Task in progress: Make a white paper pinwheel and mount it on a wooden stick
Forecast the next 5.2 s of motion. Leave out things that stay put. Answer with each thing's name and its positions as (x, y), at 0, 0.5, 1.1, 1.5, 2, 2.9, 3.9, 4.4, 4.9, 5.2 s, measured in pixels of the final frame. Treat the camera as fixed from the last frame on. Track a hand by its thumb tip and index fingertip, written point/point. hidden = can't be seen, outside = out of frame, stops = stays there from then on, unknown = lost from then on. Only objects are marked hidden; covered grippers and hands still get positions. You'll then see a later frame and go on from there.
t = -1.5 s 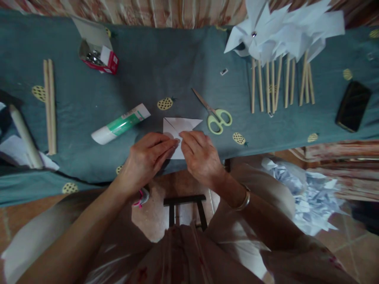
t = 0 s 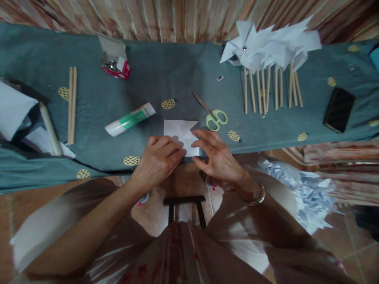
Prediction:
right hand: (194, 156)/(191, 149) (197, 156)/(192, 149) (197, 157)/(196, 151) (201, 155)/(196, 151) (198, 158)/(195, 151) (193, 153)/(191, 155) (187, 145)/(187, 146) (187, 145)/(185, 144) (186, 145)/(182, 144) (190, 146)/(188, 146)

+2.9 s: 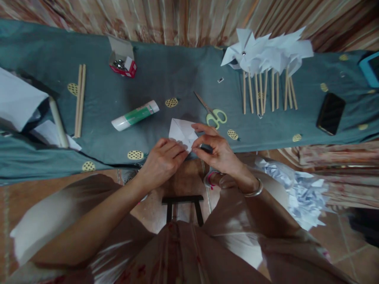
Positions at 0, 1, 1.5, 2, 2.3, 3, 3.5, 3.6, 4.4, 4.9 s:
left hand: (185, 155)/(188, 155) (183, 154)/(186, 153) (184, 154)/(186, 152) (185, 154)/(187, 152) (185, 154)/(186, 153) (185, 154)/(187, 152) (185, 153)/(186, 152) (185, 153)/(187, 151) (173, 138)/(177, 139) (184, 149)/(188, 142)
right hand: (194, 149)/(192, 151) (189, 141)/(188, 143) (188, 142)/(186, 141) (187, 141)/(184, 140) (191, 143)/(189, 143) (192, 149)/(181, 140) (191, 151)/(179, 143) (191, 149)/(180, 144) (202, 136)/(192, 127) (201, 142)/(190, 138)

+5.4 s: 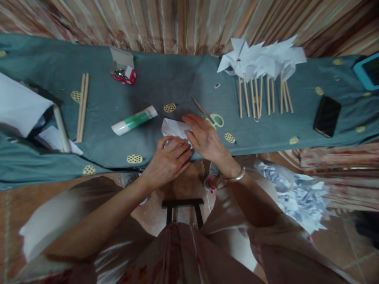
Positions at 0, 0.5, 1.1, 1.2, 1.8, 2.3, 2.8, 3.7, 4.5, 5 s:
white paper square folded into a pinwheel: (178, 133) (181, 135) (182, 133) (182, 133) (186, 139) stops
left hand: (190, 160)/(192, 153) (181, 155)/(186, 151) (184, 151)/(185, 147) (184, 149)/(185, 147) (178, 154)/(181, 153) (181, 154)/(185, 149) (181, 153)/(185, 149) (182, 152)/(184, 150) (183, 152)/(187, 149) (184, 152)/(187, 150)
right hand: (186, 131)/(180, 120) (195, 135)/(192, 128) (199, 142)/(190, 142) (199, 142)/(190, 142) (193, 152)/(191, 153) (188, 142)/(186, 146) (187, 143)/(187, 143) (187, 148)/(178, 145) (186, 126)/(181, 122) (188, 131)/(182, 133)

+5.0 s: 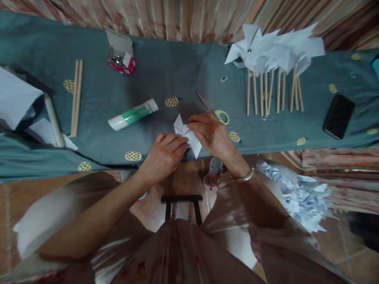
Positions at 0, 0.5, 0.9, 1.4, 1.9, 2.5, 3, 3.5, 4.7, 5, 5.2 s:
right hand: (191, 128)/(184, 130) (193, 130)/(185, 131) (193, 131)/(185, 132) (193, 129)/(185, 129) (193, 129)/(185, 129) (190, 132)/(185, 130) (213, 127)/(208, 123) (203, 136)/(200, 137) (192, 137)/(191, 136) (198, 136)/(193, 134) (201, 138)/(197, 135)

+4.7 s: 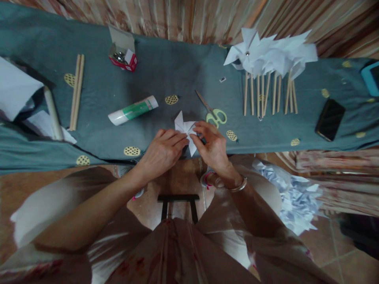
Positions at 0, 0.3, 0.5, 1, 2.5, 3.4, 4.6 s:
right hand: (190, 134)/(189, 134) (197, 134)/(191, 131) (199, 135)/(195, 133) (194, 138)/(190, 133) (200, 137)/(192, 131) (192, 132)/(189, 136) (191, 130)/(188, 133)

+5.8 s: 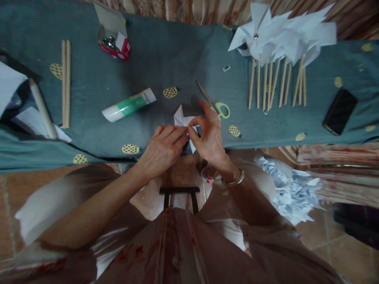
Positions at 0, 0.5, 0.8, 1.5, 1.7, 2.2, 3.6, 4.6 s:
white paper square folded into a pinwheel: (185, 126) (186, 127) (185, 126) (189, 122) (190, 121) (193, 123) (187, 142) (175, 130)
left hand: (184, 143)/(188, 140) (185, 143)/(189, 140) (185, 142)/(189, 138) (184, 129)/(197, 112) (183, 128)/(196, 109) (185, 129)/(201, 104) (176, 145)/(196, 128) (178, 137)/(172, 135)
right hand: (190, 128)/(187, 128) (191, 126)/(187, 127) (190, 127)/(188, 126) (201, 120)/(201, 116) (205, 121)/(203, 115) (213, 119)/(196, 135) (182, 141)/(188, 135) (173, 131)/(176, 116)

